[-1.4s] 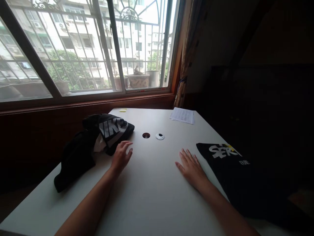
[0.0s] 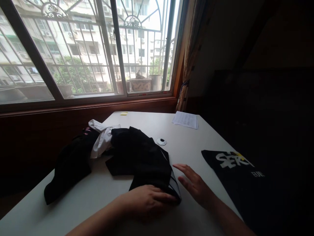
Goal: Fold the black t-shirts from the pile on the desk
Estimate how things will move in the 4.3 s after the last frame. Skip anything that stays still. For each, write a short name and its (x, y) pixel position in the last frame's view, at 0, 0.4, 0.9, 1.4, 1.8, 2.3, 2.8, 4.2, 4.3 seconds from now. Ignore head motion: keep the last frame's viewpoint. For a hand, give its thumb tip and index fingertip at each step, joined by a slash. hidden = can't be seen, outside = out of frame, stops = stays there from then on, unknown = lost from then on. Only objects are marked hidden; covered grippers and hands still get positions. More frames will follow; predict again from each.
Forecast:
black Nike t-shirt: (145, 162) (151, 169) (162, 169) (168, 170) (169, 166) (167, 167) (168, 169) (153, 194) (154, 194)
left hand: (165, 213)/(177, 211) (154, 186)/(163, 184) (142, 167)/(145, 160) (137, 159)/(137, 152) (139, 165)/(140, 159) (147, 170)/(148, 165) (147, 169)/(148, 155) (136, 162)/(134, 149) (135, 162)/(132, 151)
right hand: (179, 179)/(173, 166) (184, 179)/(178, 179) (184, 177)/(179, 167) (199, 167)/(195, 165) (199, 168)/(191, 158) (190, 178)/(183, 170) (187, 181)/(178, 171) (180, 182)/(174, 177) (181, 183)/(175, 175)

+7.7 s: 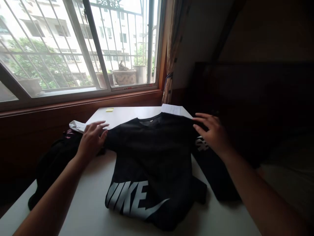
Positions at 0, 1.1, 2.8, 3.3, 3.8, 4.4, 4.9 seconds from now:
black Nike t-shirt: (153, 169) (152, 164) (155, 196) (155, 198) (154, 195) (153, 190) (153, 180)
left hand: (107, 133)/(110, 126) (108, 180)/(107, 187) outside/(80, 228) outside/(124, 221) outside (145, 163)/(142, 151) (135, 138)/(129, 133)
right hand: (196, 125)/(194, 120) (188, 191)/(187, 193) unknown

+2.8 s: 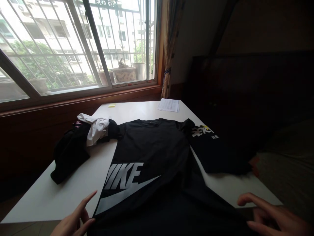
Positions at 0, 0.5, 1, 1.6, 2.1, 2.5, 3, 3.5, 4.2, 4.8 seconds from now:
black Nike t-shirt: (155, 176) (154, 175) (153, 174) (152, 170) (152, 163) (152, 160) (152, 160) (152, 159) (153, 164) (155, 169)
left hand: (91, 212)/(93, 194) (121, 201)/(128, 185) (115, 202)/(120, 205) (145, 147)/(142, 138) (136, 127)/(130, 124) unknown

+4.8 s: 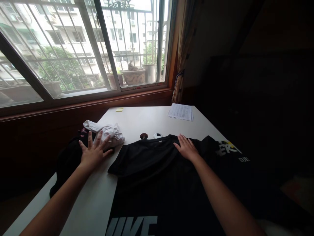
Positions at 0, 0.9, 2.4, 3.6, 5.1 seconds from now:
black Nike t-shirt: (164, 190) (162, 189) (148, 192) (154, 192) (146, 187)
left hand: (111, 148)/(110, 135) (108, 142)/(105, 132) (92, 156)/(90, 146) (136, 152)/(133, 143) (134, 145)/(130, 138)
right hand: (175, 143)/(178, 136) (175, 144)/(179, 137) (189, 145)/(190, 141) (182, 152)/(182, 144) (155, 147)/(158, 138)

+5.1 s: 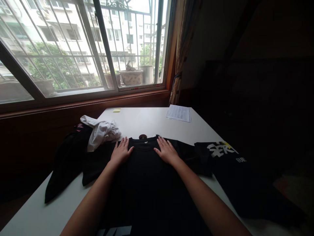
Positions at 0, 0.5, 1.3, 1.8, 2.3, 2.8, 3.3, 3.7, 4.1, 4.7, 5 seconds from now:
left hand: (134, 147)/(129, 139) (132, 148)/(132, 139) (140, 155)/(143, 147) (140, 156)/(143, 148) (140, 155)/(142, 147) (139, 155)/(138, 142) unknown
right hand: (155, 148)/(157, 139) (158, 148)/(160, 139) (146, 158)/(144, 147) (146, 157)/(144, 148) (149, 156)/(146, 147) (169, 153)/(167, 145) (204, 159)/(209, 154) (202, 158)/(203, 155) (206, 153)/(203, 151) (203, 159)/(206, 147) (204, 163)/(207, 149)

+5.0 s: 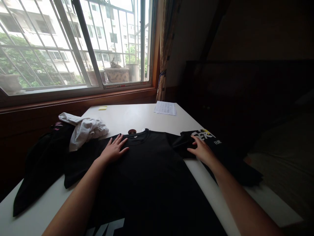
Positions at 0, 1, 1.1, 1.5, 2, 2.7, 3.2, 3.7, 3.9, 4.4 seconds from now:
right hand: (189, 148)/(191, 136) (192, 146)/(190, 139) (191, 147)/(190, 139) (194, 156)/(190, 147) (186, 158)/(188, 159) (191, 151)/(195, 154) (191, 148)/(194, 150) (190, 144)/(193, 145) (183, 148)/(185, 147) (182, 150)/(180, 150)

